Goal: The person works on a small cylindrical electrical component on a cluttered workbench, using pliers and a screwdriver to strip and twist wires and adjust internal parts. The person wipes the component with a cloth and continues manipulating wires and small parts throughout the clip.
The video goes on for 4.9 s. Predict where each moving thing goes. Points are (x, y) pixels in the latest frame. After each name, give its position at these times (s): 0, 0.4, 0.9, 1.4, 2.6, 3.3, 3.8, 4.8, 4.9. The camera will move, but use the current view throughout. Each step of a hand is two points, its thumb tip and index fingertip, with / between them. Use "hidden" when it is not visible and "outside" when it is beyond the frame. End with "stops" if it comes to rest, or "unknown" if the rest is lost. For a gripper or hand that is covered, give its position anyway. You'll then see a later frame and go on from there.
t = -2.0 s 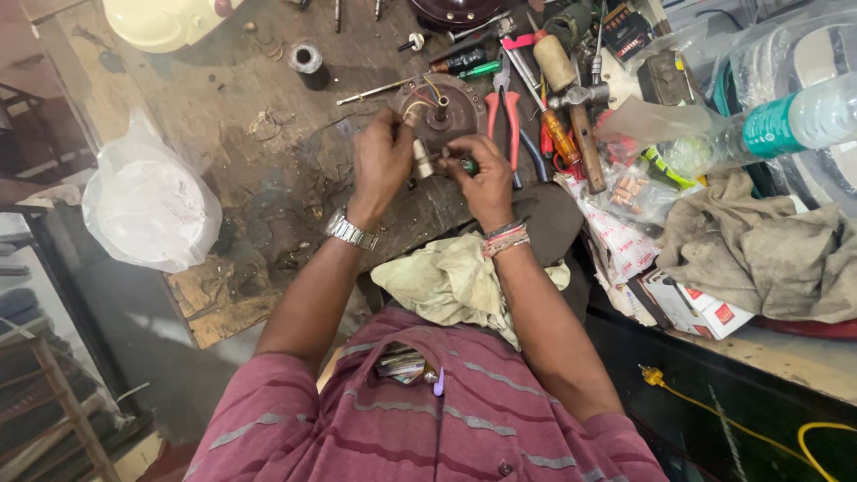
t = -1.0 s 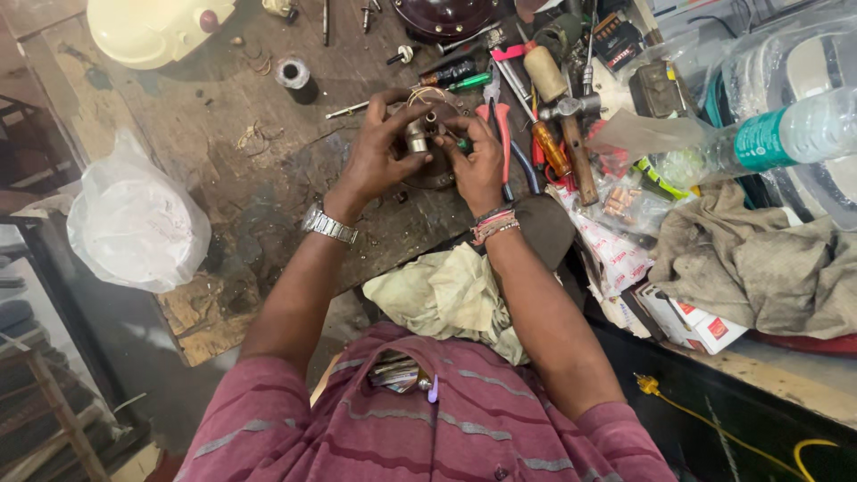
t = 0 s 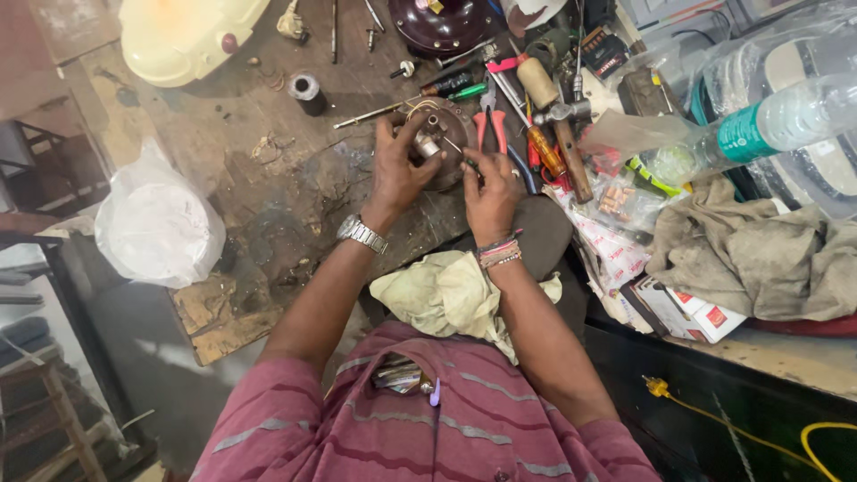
right hand: (467, 165)/(467, 150) (463, 168)/(465, 152) (451, 163)/(445, 152) (451, 160)/(444, 159) (457, 164)/(461, 163) stops

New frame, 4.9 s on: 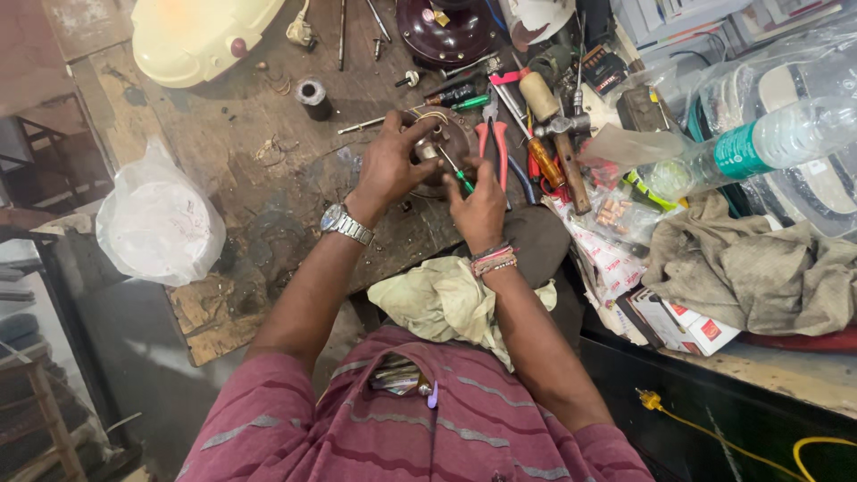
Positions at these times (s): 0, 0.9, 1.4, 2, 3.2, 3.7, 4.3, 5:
small silver cylindrical capacitor with wires: (426, 150) (425, 152) (424, 153) (425, 152) (425, 132) (450, 128) (451, 130) hidden
small green-handled screwdriver: (458, 173) (448, 167) (448, 170) (454, 175) (484, 148) (495, 142) stops
left hand: (435, 164)/(436, 118) (434, 166)/(436, 120) (433, 167)/(436, 121) (434, 166)/(438, 120) (417, 151)/(422, 85) (433, 158)/(459, 94) (444, 157)/(461, 103) (459, 147)/(443, 73)
right hand: (452, 175)/(467, 169) (450, 165)/(448, 164) (451, 166)/(445, 175) (448, 171)/(458, 159) (476, 139)/(481, 136) (487, 139)/(489, 137) (486, 136)/(488, 135) (492, 133)/(491, 132)

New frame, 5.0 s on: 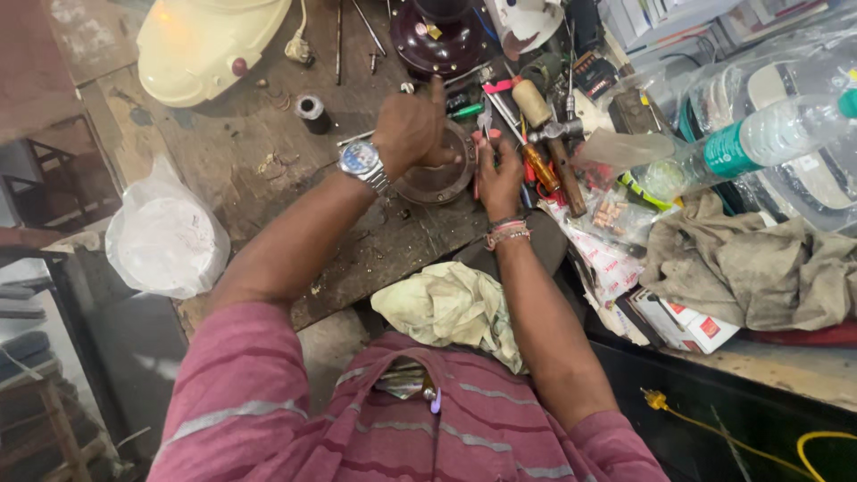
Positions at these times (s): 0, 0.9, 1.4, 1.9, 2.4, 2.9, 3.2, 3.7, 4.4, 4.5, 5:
small green-handled screwdriver: (489, 143) (493, 148) (494, 155) hidden hidden hidden hidden (488, 161) (490, 160) (490, 160) hidden
pale yellow-green cloth rag: (449, 309) (449, 309) (449, 309) (449, 309) (449, 309) (449, 309) (449, 309) (449, 309) (446, 309) (447, 308) (448, 265)
left hand: (449, 152)/(432, 81) (431, 133)/(422, 119) (426, 167)/(426, 148) (428, 175)/(427, 172) (448, 161)/(446, 138) (452, 153)/(444, 148) (444, 143)/(438, 135) (427, 185)/(418, 180) (441, 276)/(450, 256) (450, 275)/(454, 263) (436, 173)/(431, 166)
right hand: (481, 137)/(480, 136) (486, 135)/(486, 147) (476, 144)/(489, 140) (453, 165)/(456, 157) (462, 157)/(466, 151) (461, 158)/(462, 152) (464, 156)/(464, 151) (468, 149)/(469, 143) (470, 148)/(469, 143) (469, 148)/(469, 143) (452, 176)/(449, 165)

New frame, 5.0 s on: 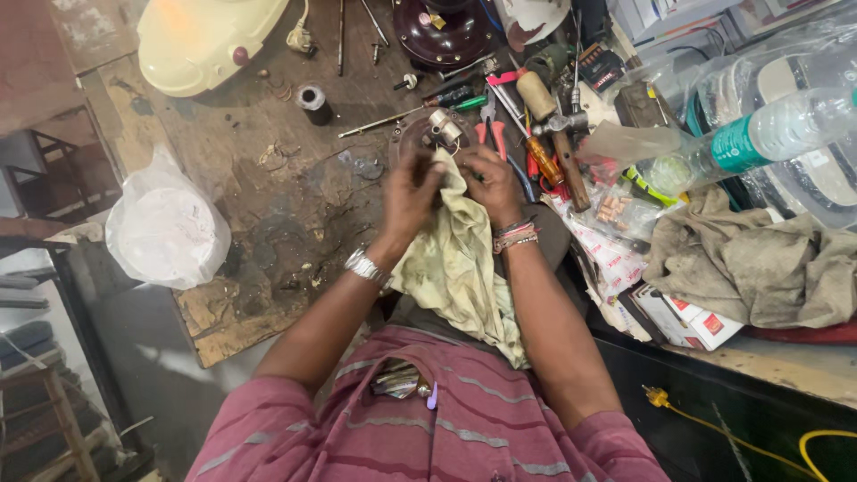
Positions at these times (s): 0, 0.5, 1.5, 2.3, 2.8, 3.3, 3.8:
pale yellow-green cloth rag: (453, 260) (448, 269) (450, 266) (470, 313) (448, 298) stops
left hand: (440, 167)/(436, 159) (436, 179)/(427, 180) (442, 174)/(438, 167) (475, 305)/(474, 262) (456, 184)/(461, 187) (442, 170)/(443, 175) (411, 171)/(405, 168)
right hand: (457, 170)/(454, 158) (467, 163)/(457, 151) (459, 164)/(453, 153) (480, 137)/(482, 133) (489, 136)/(491, 135) (480, 142)/(480, 140) (436, 174)/(436, 163)

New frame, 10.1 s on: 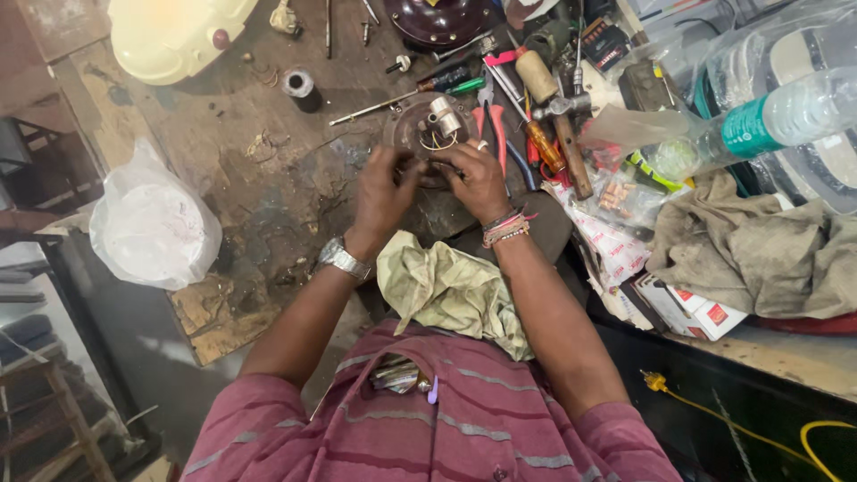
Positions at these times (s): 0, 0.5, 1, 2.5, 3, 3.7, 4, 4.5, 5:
left hand: (418, 166)/(410, 162) (411, 158)/(416, 164) (397, 147)/(398, 159) (412, 176)/(415, 172) (410, 169)/(413, 174) (408, 172)/(408, 169) (402, 165)/(407, 174) (413, 180)/(416, 164) (405, 165)/(400, 165)
right hand: (442, 170)/(435, 155) (442, 168)/(434, 157) (472, 140)/(475, 131) (431, 180)/(422, 167) (428, 185)/(423, 167) (425, 181)/(414, 159) (436, 175)/(419, 160) stops

